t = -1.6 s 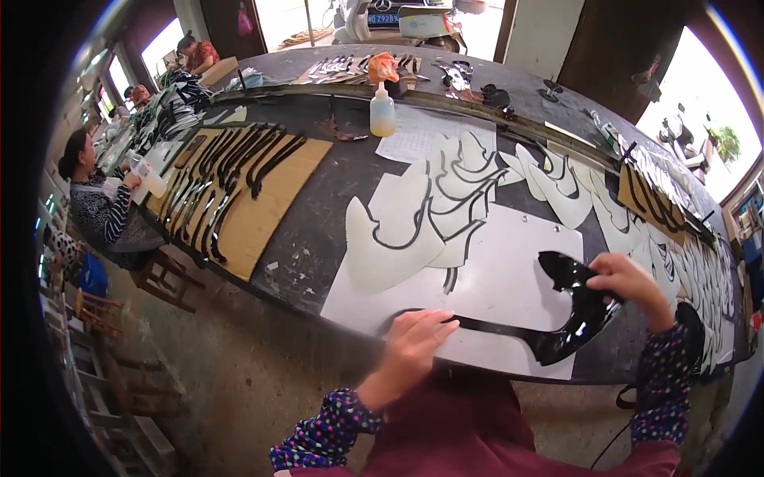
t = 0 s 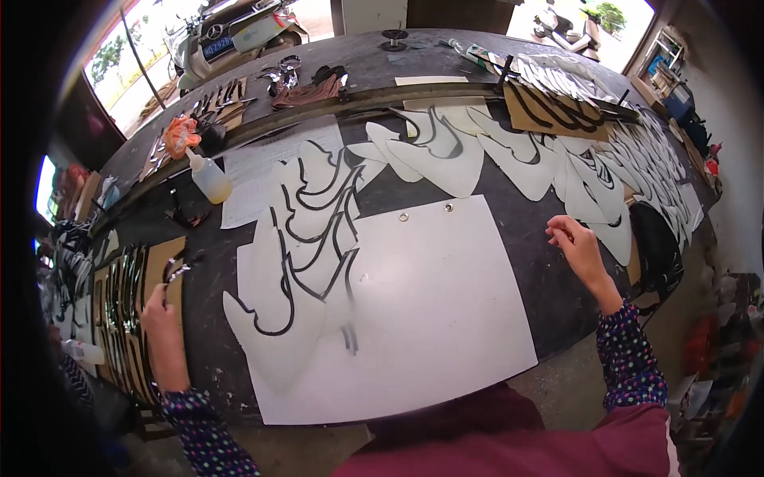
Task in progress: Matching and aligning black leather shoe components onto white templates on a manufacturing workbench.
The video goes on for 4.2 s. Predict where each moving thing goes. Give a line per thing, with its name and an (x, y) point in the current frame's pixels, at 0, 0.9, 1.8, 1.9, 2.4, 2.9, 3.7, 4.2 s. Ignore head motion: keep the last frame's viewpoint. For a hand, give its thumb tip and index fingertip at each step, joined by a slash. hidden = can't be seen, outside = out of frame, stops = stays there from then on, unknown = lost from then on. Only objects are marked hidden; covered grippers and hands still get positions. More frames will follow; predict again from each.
curved black leather strap: hidden (411, 312) (419, 355) (433, 347) (398, 374) (401, 380) stops
curved black leather strap: hidden (404, 296) (404, 327) stops
glossy black leather shoe upper: hidden hidden (566, 281) (554, 291) (563, 285) (535, 290) (531, 287) (531, 286)
left hand: (163, 303)/(160, 287) (368, 354)/(371, 330) (385, 385)/(406, 352) (414, 384)/(433, 350) (444, 372)/(451, 350) stops
right hand: (553, 230)/(550, 224) (591, 246)/(599, 227) (590, 267)/(582, 244) (571, 272)/(566, 257) (537, 333)/(539, 320) (504, 334)/(505, 326) (490, 336)/(494, 331) (486, 334)/(493, 331)

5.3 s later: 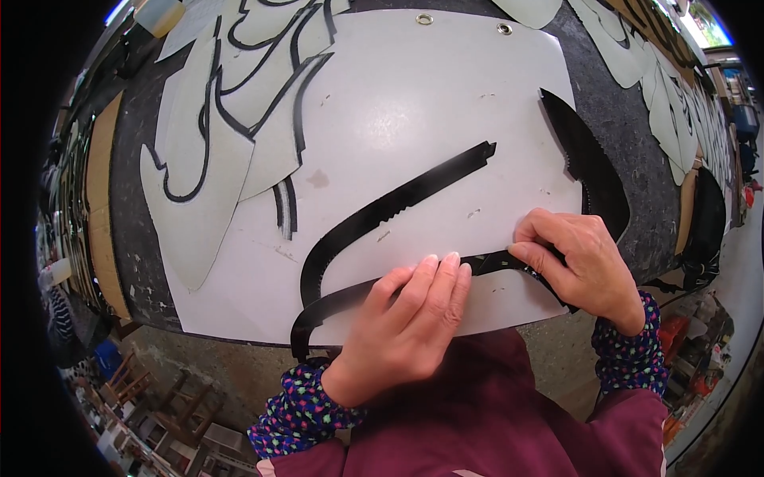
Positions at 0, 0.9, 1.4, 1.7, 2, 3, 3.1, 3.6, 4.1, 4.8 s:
curved black leather strap: (365, 291) (369, 288) (368, 288) (369, 287) (369, 288) (374, 274) (371, 273) (358, 281) (364, 251) hidden
glossy black leather shoe upper: (606, 203) (607, 205) (605, 204) (604, 203) (605, 205) (609, 212) (611, 212) (599, 220) (600, 232) hidden
left hand: (439, 292)/(462, 268) (444, 292)/(484, 271) (450, 288)/(479, 271) (453, 289)/(477, 272) (446, 287)/(478, 267) (420, 302)/(451, 269) (413, 302)/(442, 272) (404, 304)/(421, 276) (394, 285)/(422, 264) (389, 293)/(381, 269)
right hand: (516, 248)/(528, 244) (516, 250)/(530, 244) (516, 250)/(532, 244) (517, 250)/(532, 245) (515, 250)/(531, 245) (516, 247)/(531, 243) (522, 242)/(532, 238) (437, 188)/(410, 134) (579, 170)/(600, 133) unknown

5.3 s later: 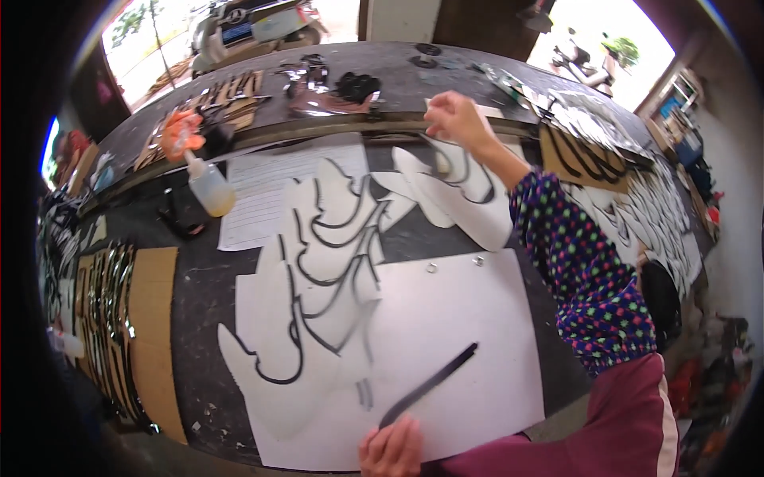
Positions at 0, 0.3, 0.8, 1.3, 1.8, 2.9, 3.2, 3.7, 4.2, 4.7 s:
curved black leather strap: (418, 391) (427, 384) (409, 406) (406, 410) (392, 429) (394, 430) (394, 429) (401, 429) stops
glossy black leather shoe upper: hidden hidden (612, 231) (560, 348) (544, 356) (535, 347) (535, 347) (534, 359) stops
left hand: (412, 439)/(412, 425) (398, 434)/(406, 419) (375, 443)/(385, 424) (435, 416)/(448, 400) (434, 431)/(447, 414) (436, 432)/(448, 415) (435, 434)/(446, 417) (462, 426)/(460, 417) (445, 448)/(436, 449) (464, 428)/(464, 421)
right hand: (432, 112)/(435, 111) (580, 240)/(594, 227) (626, 257)/(628, 244) (587, 320)/(584, 298) (503, 422)/(505, 403) (486, 397)/(493, 394) (484, 397)/(491, 394) (490, 411)/(498, 408) stops

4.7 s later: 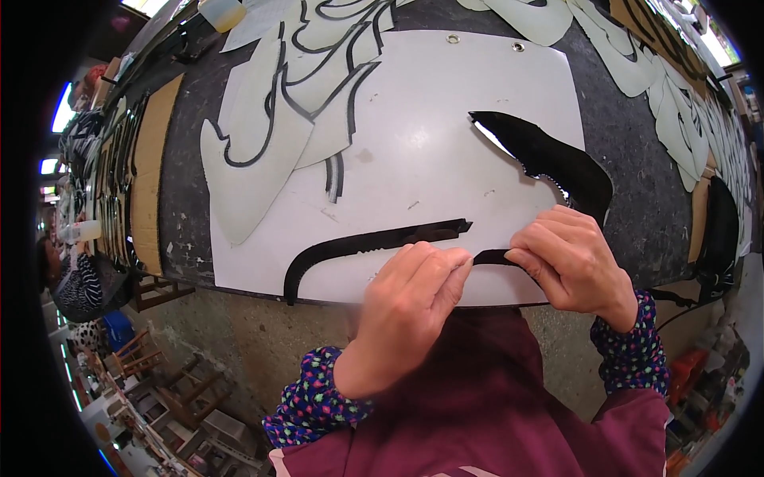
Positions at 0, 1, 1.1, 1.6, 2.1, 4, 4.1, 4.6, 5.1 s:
glossy black leather shoe upper: (586, 185) (582, 172) (579, 166) (570, 152) (570, 151) stops
left hand: (461, 267)/(463, 254) (426, 309)/(421, 309) (438, 299)/(431, 290) (451, 289)/(436, 279) (452, 287)/(436, 280) (450, 283)/(459, 248) (449, 282)/(457, 247) (446, 285)/(455, 246) (436, 275)/(460, 241)
right hand: (509, 254)/(523, 251) (504, 242)/(520, 240) (502, 239)/(518, 238) (496, 230)/(517, 228) (494, 230)/(515, 228) (492, 227)/(513, 226) stops

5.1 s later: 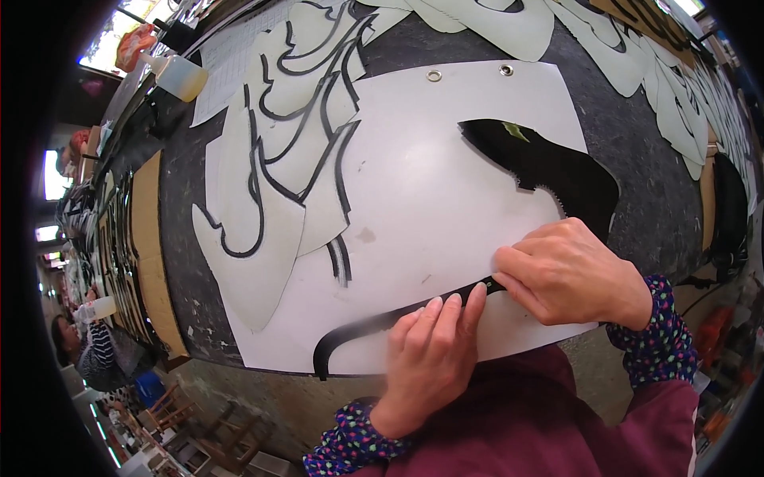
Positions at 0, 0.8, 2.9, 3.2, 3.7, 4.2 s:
curved black leather strap: (392, 318) (392, 314) (373, 315) (373, 312) (363, 315) (367, 289)
glossy black leather shoe upper: (586, 190) (588, 192) (585, 201) (585, 201) (585, 201) (583, 219)
left hand: (458, 326)/(477, 293) (459, 339)/(465, 301) (455, 342)/(447, 303) (453, 338)/(446, 302) (443, 337)/(435, 303) (435, 331)/(432, 308)
right hand: (507, 274)/(532, 274) (506, 274)/(530, 273) (494, 309)/(488, 275) (495, 228)/(478, 184) (425, 210)/(410, 164) (572, 194)/(589, 156)

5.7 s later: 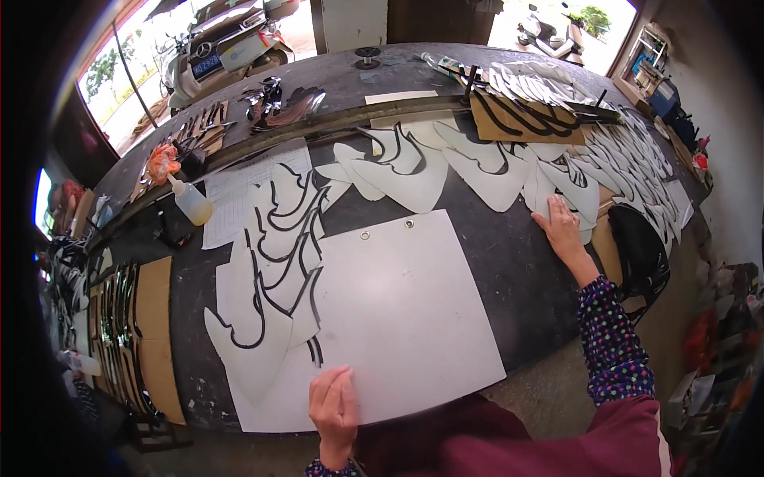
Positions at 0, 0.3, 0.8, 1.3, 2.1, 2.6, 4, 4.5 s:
glossy black leather shoe upper: hidden (551, 188) (413, 337) (391, 309) (416, 300) (486, 263) (450, 292) (457, 291)
white-backed leather shoe upper: hidden hidden (450, 266) (491, 304) stops
curved black leather strap: hidden hidden hidden hidden (277, 364) (333, 378) (339, 387) (339, 386)
left hand: (343, 381)/(347, 374) (349, 378)/(348, 366) (345, 372)/(347, 368) (143, 368)/(140, 372) (256, 368)/(260, 366) (364, 384)/(379, 365) (387, 388)/(391, 372) (384, 389)/(388, 373)
right hand: (537, 215)/(551, 198) (554, 209)/(557, 190) (457, 364)/(441, 357) (478, 362)/(455, 360) (454, 361)/(425, 333) (479, 322)/(479, 305) (432, 360)/(436, 359) (428, 358)/(434, 357)

